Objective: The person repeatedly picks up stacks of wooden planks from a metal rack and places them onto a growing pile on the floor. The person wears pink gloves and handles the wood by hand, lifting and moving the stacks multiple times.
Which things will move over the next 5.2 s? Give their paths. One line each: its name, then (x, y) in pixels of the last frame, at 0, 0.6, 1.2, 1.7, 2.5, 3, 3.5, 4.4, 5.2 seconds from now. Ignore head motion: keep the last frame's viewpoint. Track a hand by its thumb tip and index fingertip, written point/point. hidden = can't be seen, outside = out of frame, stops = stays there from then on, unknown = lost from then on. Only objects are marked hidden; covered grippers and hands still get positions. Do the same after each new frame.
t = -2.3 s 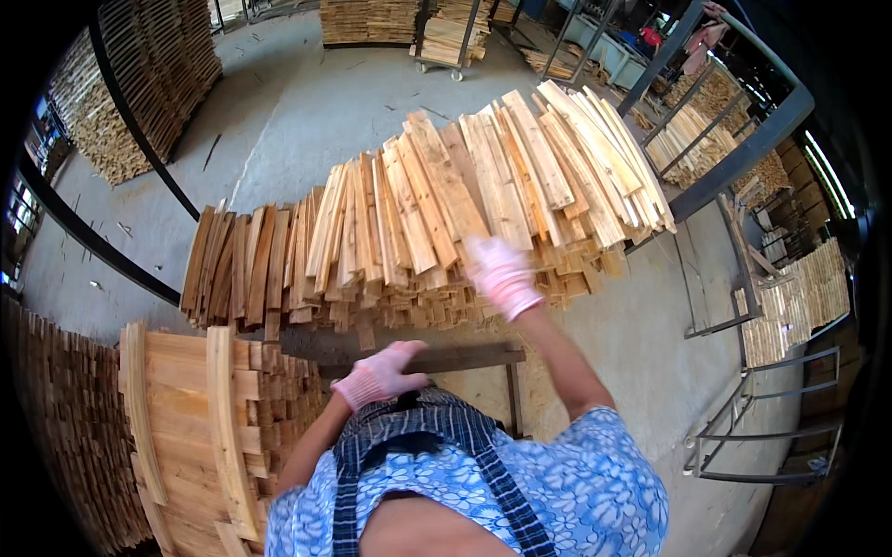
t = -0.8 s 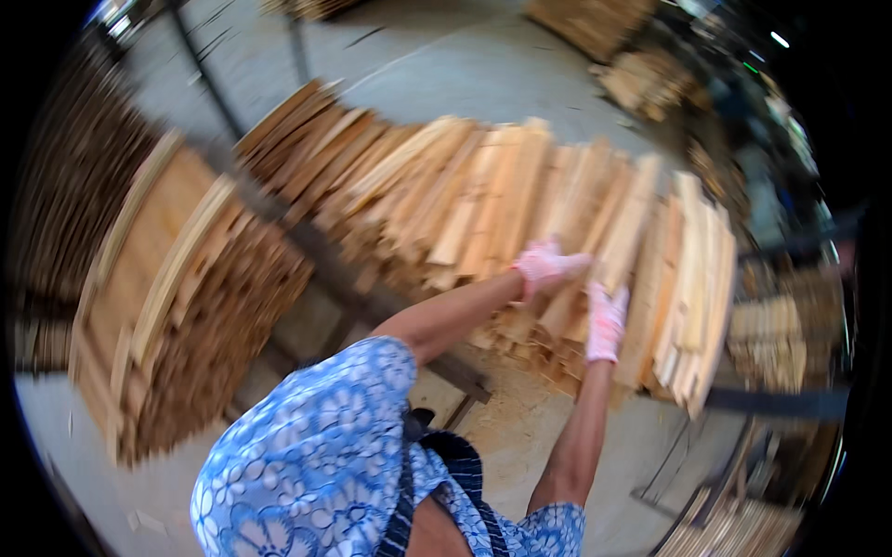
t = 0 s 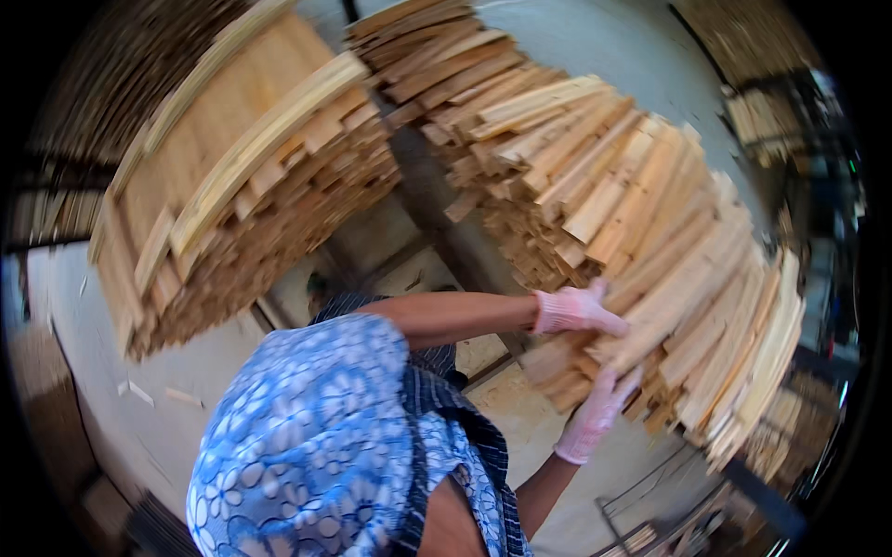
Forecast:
bundle of wooden planks: (652, 295) (567, 283) (461, 176) (341, 147) (360, 135) (343, 146) (356, 132) (320, 129) (355, 106)
flat wooden plank: hidden (177, 260) (177, 260) (177, 260) (177, 260) (177, 260) (195, 237) (214, 207) (200, 251)
left hand: (621, 328)/(595, 283) (568, 273)/(557, 245) (430, 200)/(440, 152) (340, 134)/(299, 127) (208, 262)/(185, 245) (332, 162)/(302, 146) (221, 211)/(197, 194) (187, 211)/(177, 214) (185, 257)/(171, 269)
right hand: (617, 367)/(637, 355) (581, 331)/(567, 296) (542, 173)/(526, 149) (361, 135)/(379, 100) (370, 126)/(381, 78) (337, 105)/(354, 65) (353, 109)/(369, 69) (265, 160)/(283, 113) (205, 225)/(218, 211)

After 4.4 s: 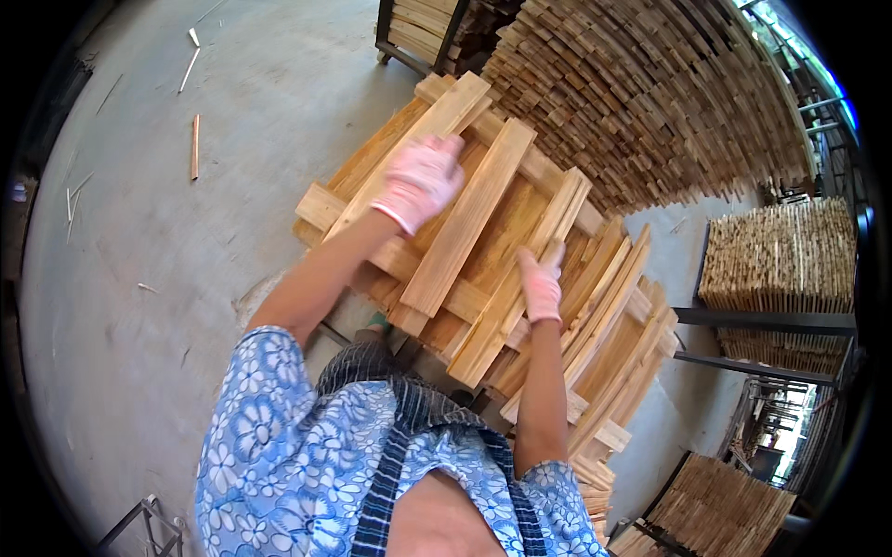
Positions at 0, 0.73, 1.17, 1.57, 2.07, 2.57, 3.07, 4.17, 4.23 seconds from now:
bundle of wooden planks: (560, 299) (590, 329) (575, 328) (584, 347) (568, 318) (555, 289) (462, 221) (434, 180) (443, 188)
flat wooden plank: (467, 216) (400, 196) (367, 148) (367, 148) (367, 148) (367, 148) (367, 148) hidden hidden
left hand: (455, 177)/(442, 157) (383, 171)/(354, 145) (553, 305)/(557, 279) (569, 356)/(578, 324) (554, 282)/(555, 247) (562, 270)/(550, 249) (466, 193)/(453, 176) (362, 98)/(346, 75) (410, 118)/(403, 88)
right hand: (520, 253)/(560, 247) (433, 196)/(444, 198) (598, 290)/(613, 288) (598, 313)/(630, 315) (583, 297)/(605, 299) (601, 259)/(614, 252) (485, 175)/(521, 170) (467, 159)/(495, 148) (497, 199)/(524, 184)

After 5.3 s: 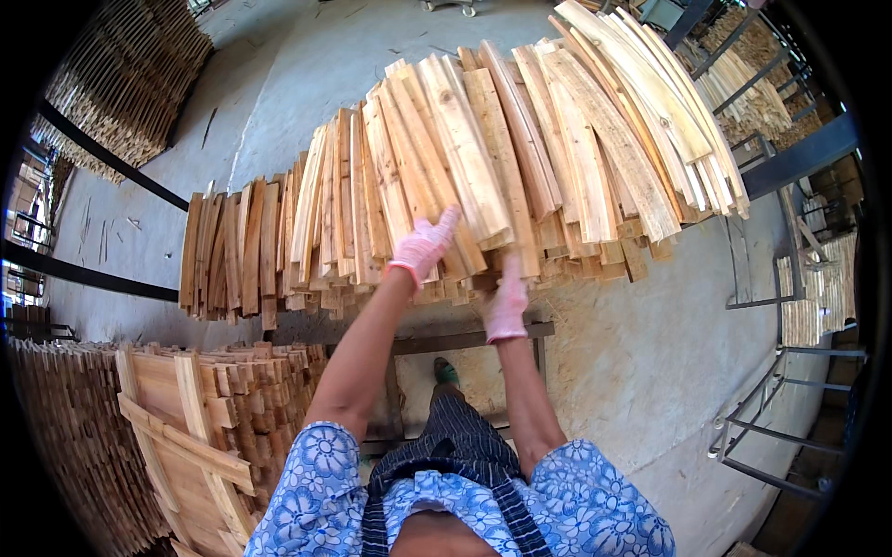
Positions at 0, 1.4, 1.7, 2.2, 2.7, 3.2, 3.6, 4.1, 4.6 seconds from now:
large bundle of wooden planks: (449, 164) (457, 254) (465, 264) (427, 319) (256, 399) (203, 417) (208, 380) (213, 371) (190, 424)
left hand: (459, 216)/(416, 219) (398, 288)/(416, 279) (391, 308)/(405, 302) (364, 347)/(359, 316) (247, 459)/(233, 409) (217, 446)/(206, 450) (222, 499)/(219, 509) (241, 490)/(235, 502) (230, 496)/(220, 501)
right hand: (473, 273)/(501, 257) (537, 295)/(525, 287) (497, 327)/(498, 309) (473, 313)/(438, 311) (298, 386)/(285, 365) (184, 399)/(165, 362) (203, 385)/(172, 362) (185, 376)/(155, 350) (194, 471)/(175, 441)

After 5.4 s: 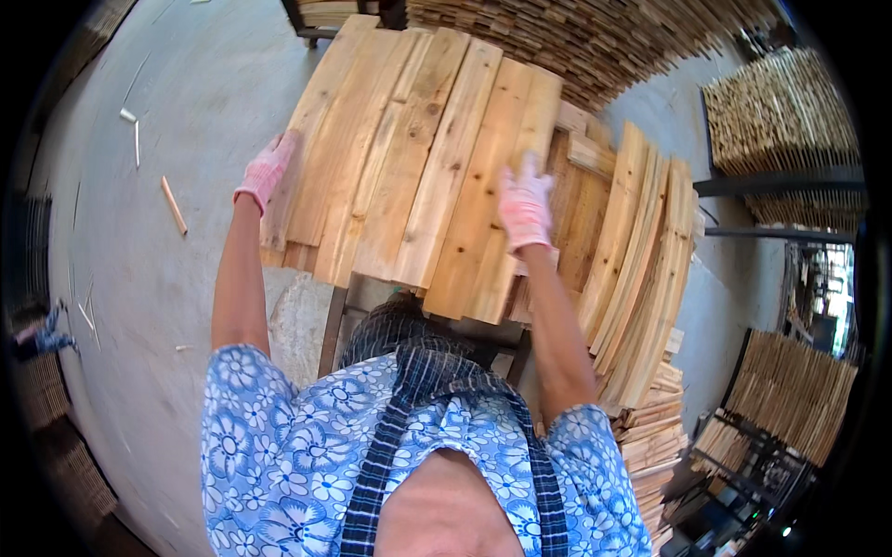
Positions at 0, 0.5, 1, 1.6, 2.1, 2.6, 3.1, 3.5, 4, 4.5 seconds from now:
large bundle of wooden planks: (641, 265) (636, 253) (649, 282) (641, 278) (641, 276) (637, 276) (675, 281) (675, 281) (675, 281) (653, 294)
left hand: (281, 143)/(273, 138) (495, 168)/(493, 129) (638, 244)/(613, 225) (564, 206)/(568, 167) (629, 251)/(605, 206) (611, 215)/(575, 184) (527, 148)/(513, 110) (273, 135)/(265, 141) (289, 135)/(275, 137) (630, 241)/(630, 220)
right hand: (503, 175)/(532, 156) (635, 246)/(676, 227) (669, 279)/(688, 267) (683, 273)/(701, 268) (673, 259)/(681, 252) (689, 264)/(689, 263) (570, 209)/(620, 177) (554, 206)/(602, 169) (587, 217)/(616, 197) (663, 251)/(682, 244)

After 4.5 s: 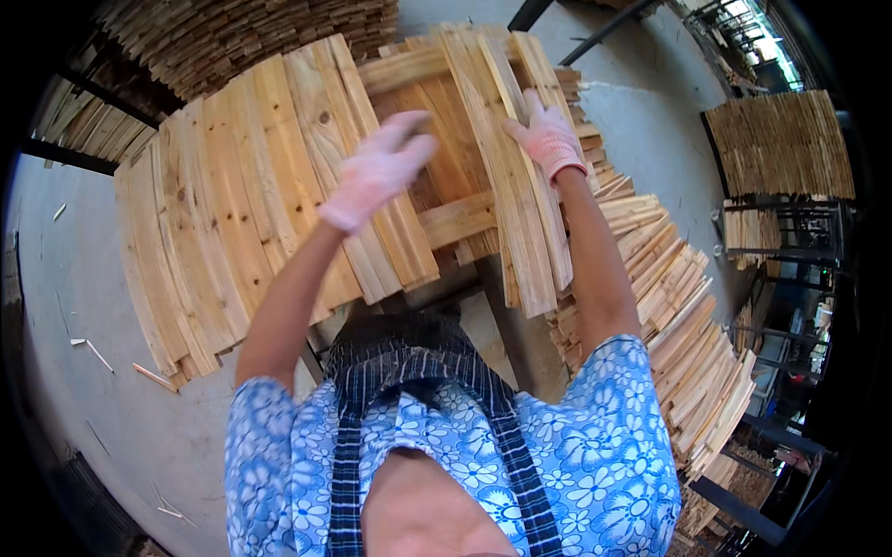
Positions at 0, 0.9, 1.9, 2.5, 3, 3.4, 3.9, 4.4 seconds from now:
large bundle of wooden planks: (519, 167) (480, 136) (508, 123) (465, 138) hidden hidden hidden hidden
bunch of thin wooden strips: hidden (314, 149) (220, 247) (218, 219) (338, 137) (249, 167) (239, 201) (209, 315)
narrow wooden plank: (555, 118) (555, 118) (555, 118) (555, 118) (555, 118) (543, 100) (474, 120) (249, 137)
left hand: (424, 147)/(422, 122) (322, 94)/(284, 57) (212, 191)/(189, 178) (210, 171)/(184, 162) (329, 75)/(321, 62) (238, 124)/(221, 116) (243, 159)/(206, 146) (167, 321)/(178, 307)
right hand: (502, 114)/(526, 89) (447, 89)/(478, 66) (307, 157)/(310, 132) (431, 116)/(448, 74) (351, 87)/(364, 59) (521, 98)/(548, 74) (444, 99)/(486, 66) (317, 144)/(289, 98)

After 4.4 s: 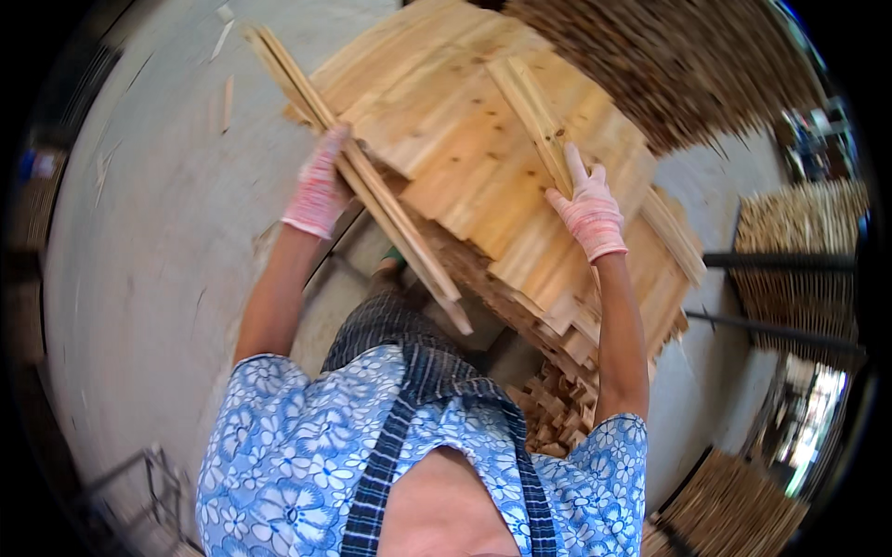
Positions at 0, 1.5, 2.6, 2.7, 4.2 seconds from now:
bunch of thin wooden strips: (362, 174) (350, 281) (351, 248) (350, 249) (367, 170)
narrow wooden plank: (546, 142) (520, 19) (603, 101) stops
left hand: (338, 130)/(350, 135) (379, 286)/(390, 286) (323, 203)/(344, 217) (320, 206)/(340, 220) (335, 185)/(373, 136)
right hand: (552, 196)/(574, 151) (520, 49)/(526, 13) (607, 270)/(622, 255) (605, 265)/(621, 253) (463, 250)/(465, 193)

